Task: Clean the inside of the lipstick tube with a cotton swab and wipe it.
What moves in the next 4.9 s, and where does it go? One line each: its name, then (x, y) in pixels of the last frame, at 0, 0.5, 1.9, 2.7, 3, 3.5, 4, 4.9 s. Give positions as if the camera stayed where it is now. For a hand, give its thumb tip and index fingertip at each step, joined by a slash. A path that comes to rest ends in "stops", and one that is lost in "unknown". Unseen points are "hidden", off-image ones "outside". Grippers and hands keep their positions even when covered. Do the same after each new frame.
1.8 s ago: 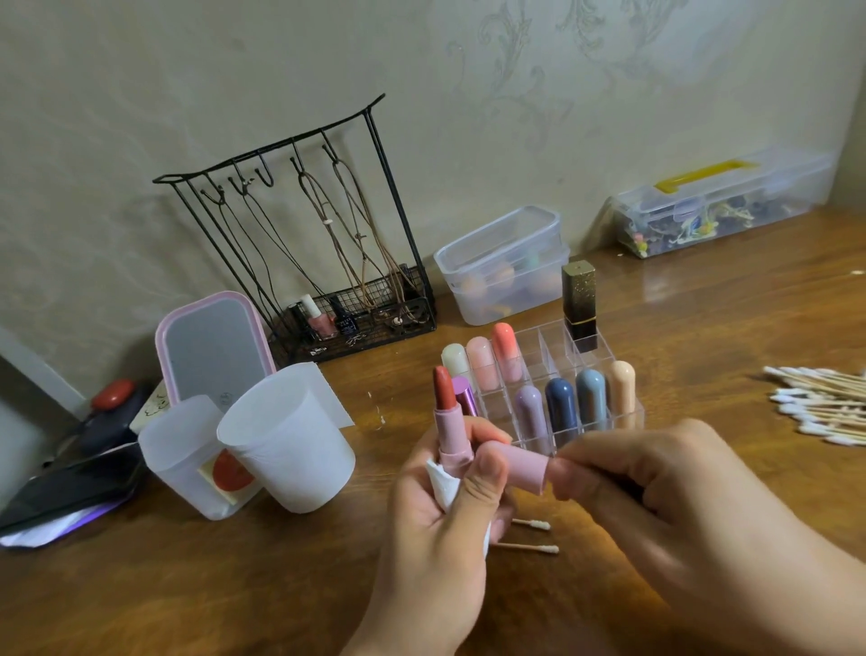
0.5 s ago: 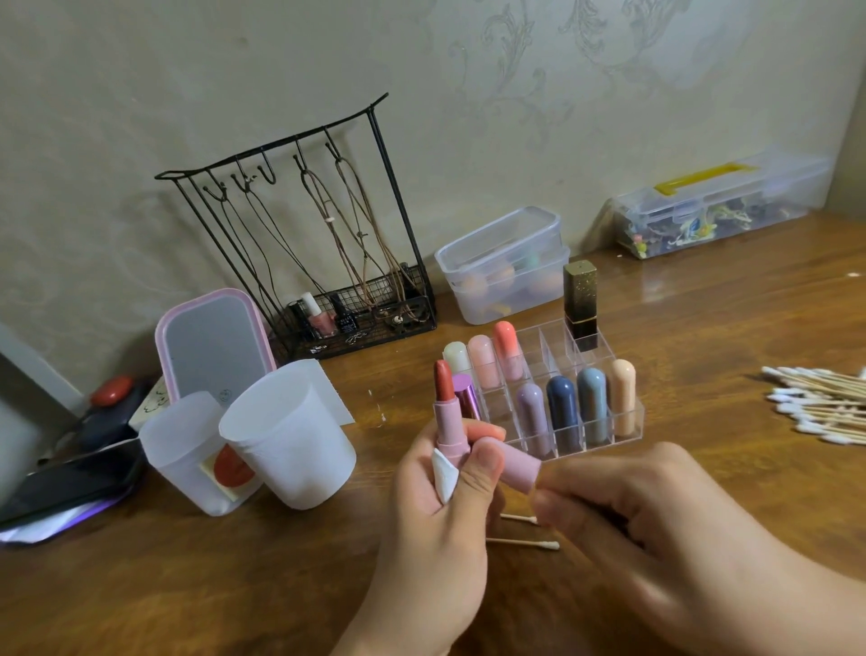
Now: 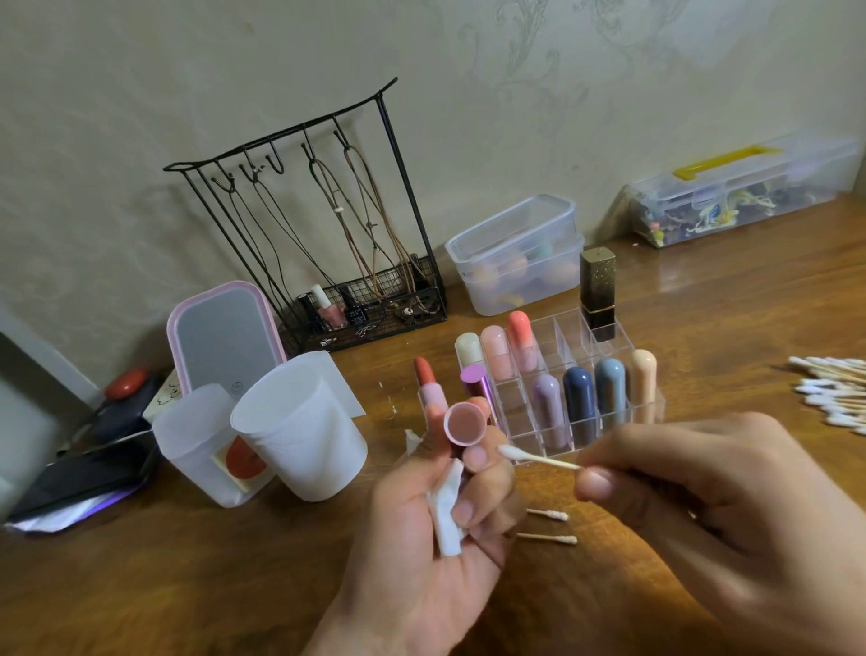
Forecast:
pink lipstick tube: (434, 403) (443, 415) (455, 416) (425, 399) (423, 400) (424, 402) (443, 405) (432, 406)
pink lipstick cap: (465, 423) (499, 434) (532, 452) (491, 429) (488, 429) (464, 416) (513, 440) (496, 435)
white tissue: (445, 503) (468, 509) (459, 479) (424, 458) (421, 454) (439, 495) (473, 497) (431, 457)
cotton swab: (558, 463) (565, 440) (566, 471) (556, 431) (557, 431) (566, 454) (566, 445) (539, 471)
left hand: (478, 395)/(501, 415) (480, 398)/(524, 438) (525, 438)/(515, 412) (476, 405)/(486, 405) (465, 405)/(490, 409) (453, 400)/(488, 424) (488, 400)/(504, 412) (475, 415)/(478, 399)
right hand: (574, 477)/(582, 500) (579, 457)/(566, 465) (565, 494)/(586, 529) (582, 458)/(586, 496) (591, 457)/(581, 491) (594, 452)/(629, 505) (578, 466)/(587, 505) (554, 480)/(595, 527)

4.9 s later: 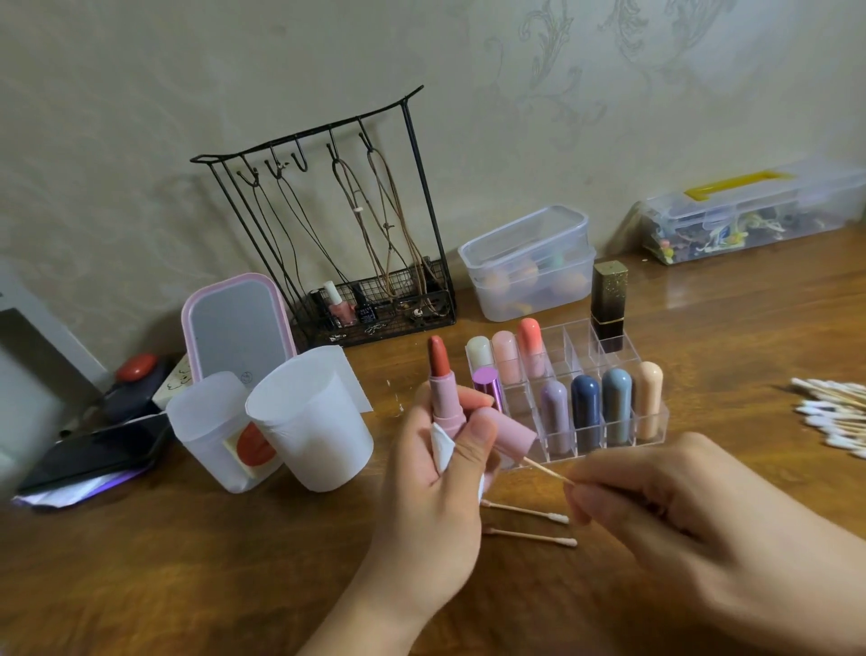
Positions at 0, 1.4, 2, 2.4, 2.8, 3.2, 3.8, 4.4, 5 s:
pink lipstick tube: (447, 403) (520, 453) (519, 443) (521, 450) (509, 434) (441, 440) (436, 449) (433, 433) (451, 453)
pink lipstick cap: (507, 434) (598, 435) (620, 420) (651, 486) (644, 436) (624, 461) (664, 412) (667, 417) (676, 403)
white tissue: (444, 452) (526, 529) (499, 502) (495, 514) (517, 518) (520, 481) (528, 447) (543, 446) (554, 461)
cotton swab: (548, 471) hidden (550, 539) stops
left hand: (488, 413)/(491, 398) (538, 420)/(561, 438) (533, 423)/(550, 399) (554, 462)/(547, 417) (538, 461)/(573, 462) (517, 417)/(505, 422) (552, 467)/(508, 440) (549, 441)/(487, 447) (567, 466)/(510, 476)
right hand: (562, 479)/(598, 527) (605, 451)/(596, 452) (576, 459)/(563, 452) (538, 486)/(586, 487) (531, 498)/(548, 447) (513, 513)/(556, 480) (567, 479)/(620, 460) (575, 471)/(593, 443) (573, 455)/(628, 436)

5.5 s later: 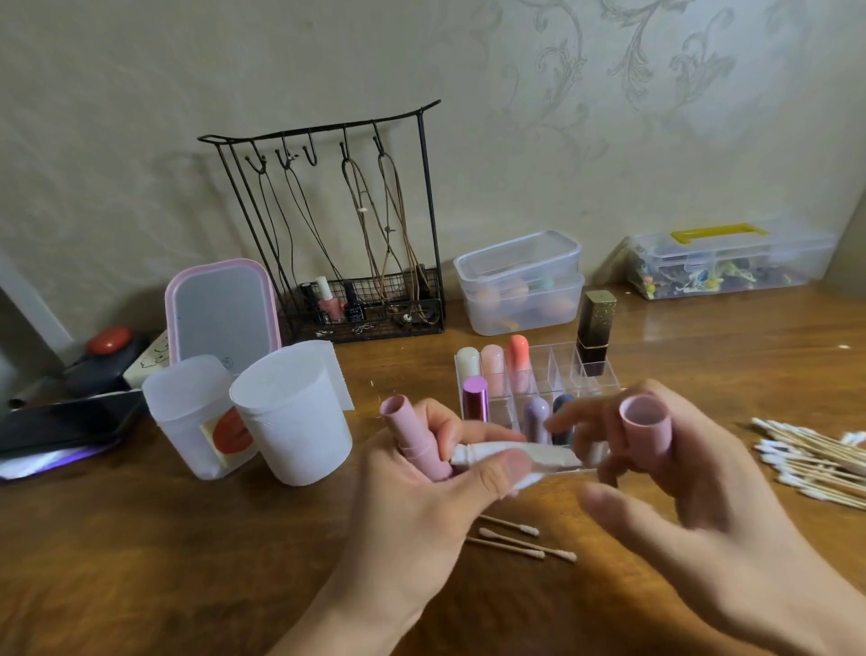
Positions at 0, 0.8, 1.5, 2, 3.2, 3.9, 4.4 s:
pink lipstick tube: (417, 440) (420, 444) (442, 451) (463, 474) (459, 460) (458, 464) (401, 426)
pink lipstick cap: (647, 430) (583, 464) (576, 456) (584, 477) (565, 492) (547, 487) hidden
white tissue: (522, 459) (502, 458) (521, 457) (527, 477) (515, 467) (506, 467) (519, 444)
left hand: (541, 463)/(475, 467) (531, 460)/(488, 457) (527, 457)/(506, 472) (567, 496)/(535, 461) (530, 461)/(497, 475) (522, 456)/(492, 470) (482, 428)/(447, 453)
right hand: (567, 476)/(571, 451) (565, 480)/(551, 465) (578, 449)/(557, 478) (596, 460)/(539, 440) (575, 442)/(531, 476) (551, 431)/(535, 522) unknown

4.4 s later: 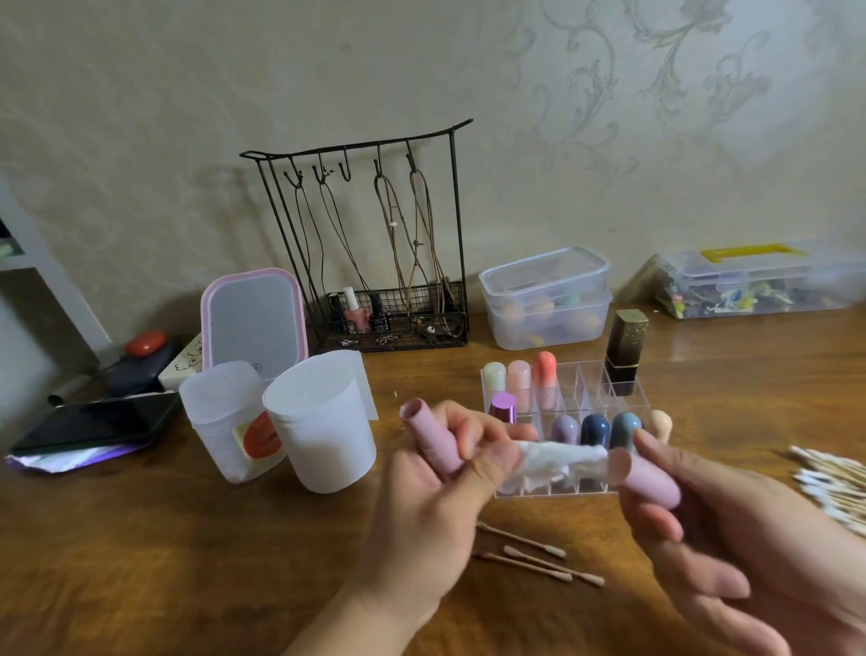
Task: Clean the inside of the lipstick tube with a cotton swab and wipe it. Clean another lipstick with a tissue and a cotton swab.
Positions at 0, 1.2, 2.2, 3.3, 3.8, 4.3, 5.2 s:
pink lipstick tube: (434, 440) (541, 514) (537, 457) (530, 445) stops
pink lipstick cap: hidden (580, 507) (540, 430) (530, 432) stops
white tissue: (552, 464) hidden hidden hidden hidden (467, 516) (505, 421)
lavender lipstick tube: (566, 453) (566, 453) hidden (457, 386) (441, 395) (522, 433) (598, 414)
lavender lipstick cap: (564, 427) (564, 427) hidden (549, 458) (498, 508) (504, 519) (504, 519)
left hand: (514, 445)/(479, 469) (545, 518)/(568, 479) (519, 470)/(517, 454) (455, 396)/(488, 411) (431, 383)/(460, 386) (521, 442)/(561, 442) (498, 426)/(488, 417)

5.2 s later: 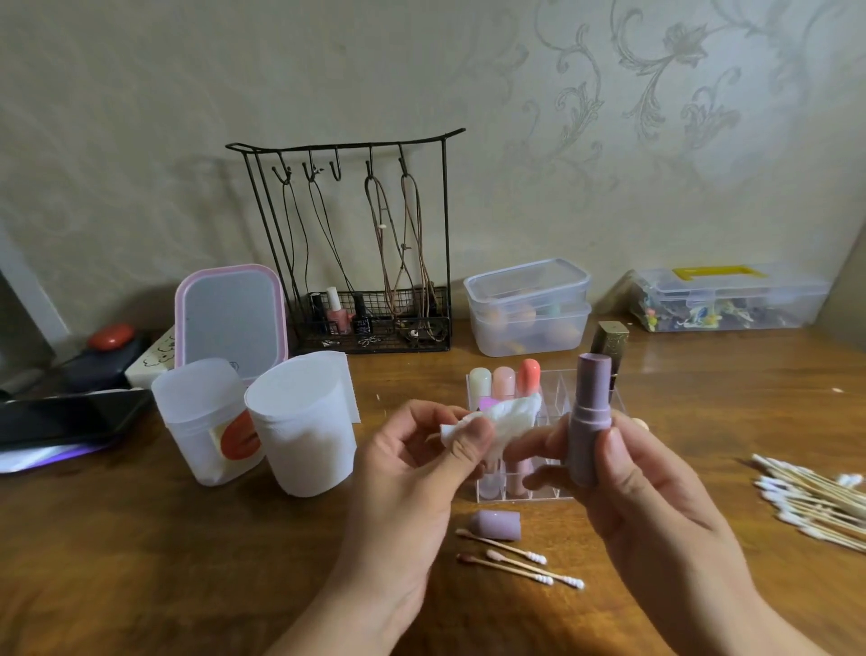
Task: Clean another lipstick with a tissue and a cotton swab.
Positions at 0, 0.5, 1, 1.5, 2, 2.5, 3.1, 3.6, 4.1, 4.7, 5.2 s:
white tissue: (498, 425) (517, 422) (521, 440) (494, 439) (505, 448) (497, 443) (477, 435) (481, 438) (482, 439) (503, 442) (508, 455)
lavender lipstick tube: (589, 419) (537, 435) (526, 446) (496, 451) (500, 455) (502, 462) (487, 457) (490, 463) (497, 472) (511, 471) (527, 442)
left hand: (492, 430)/(480, 421) (521, 433)/(506, 442) (524, 448)/(537, 414) (508, 449)/(512, 431) (523, 458)/(532, 434) (523, 462)/(522, 422) (504, 449)/(511, 415) (502, 447)/(513, 414) (504, 452)/(518, 427) (520, 467)/(541, 444) (527, 460)/(541, 416)
right hand: (619, 434)/(528, 435) (530, 478)/(509, 471) (529, 505)/(504, 507) (532, 486)/(504, 490) (533, 495)/(515, 545) (505, 475)/(511, 544) (507, 512)/(482, 504) (514, 507)/(503, 549) (517, 452)/(492, 535) (524, 457)/(492, 467) (554, 439)/(515, 492)

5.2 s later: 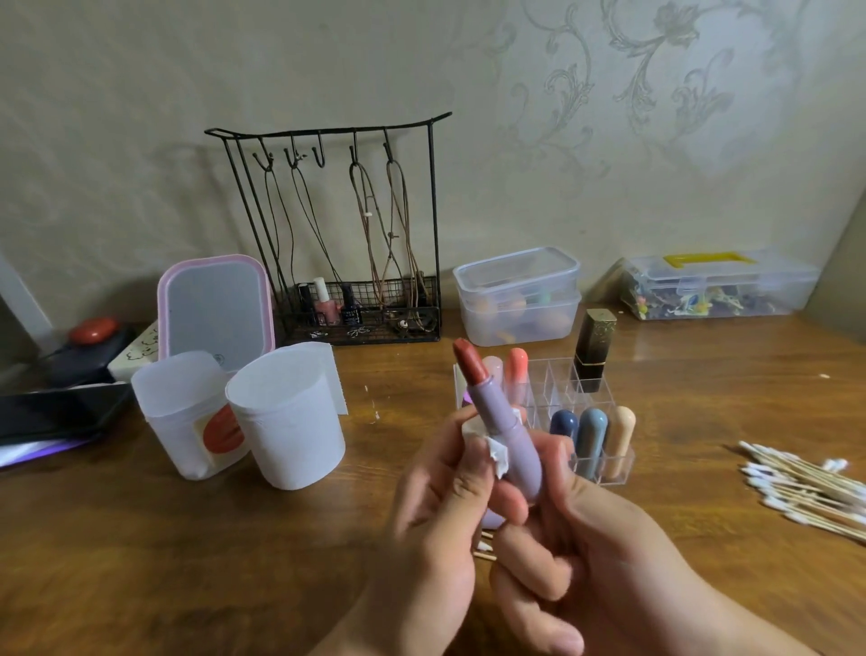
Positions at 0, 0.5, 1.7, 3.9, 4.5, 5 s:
white tissue: (487, 446) (473, 438) (563, 521) hidden (514, 499) (508, 499)
lavender lipstick tube: (506, 433) (514, 428) (610, 512) hidden (549, 463) (547, 463)
cotton swab: hidden hidden (778, 443) hidden (576, 447) (558, 474)
left hand: (505, 451)/(522, 405) (495, 450)/(512, 422) (613, 536)/(594, 506) unknown
right hand: (536, 429)/(496, 483) (480, 495)/(520, 569) (778, 434)/(772, 440) unknown

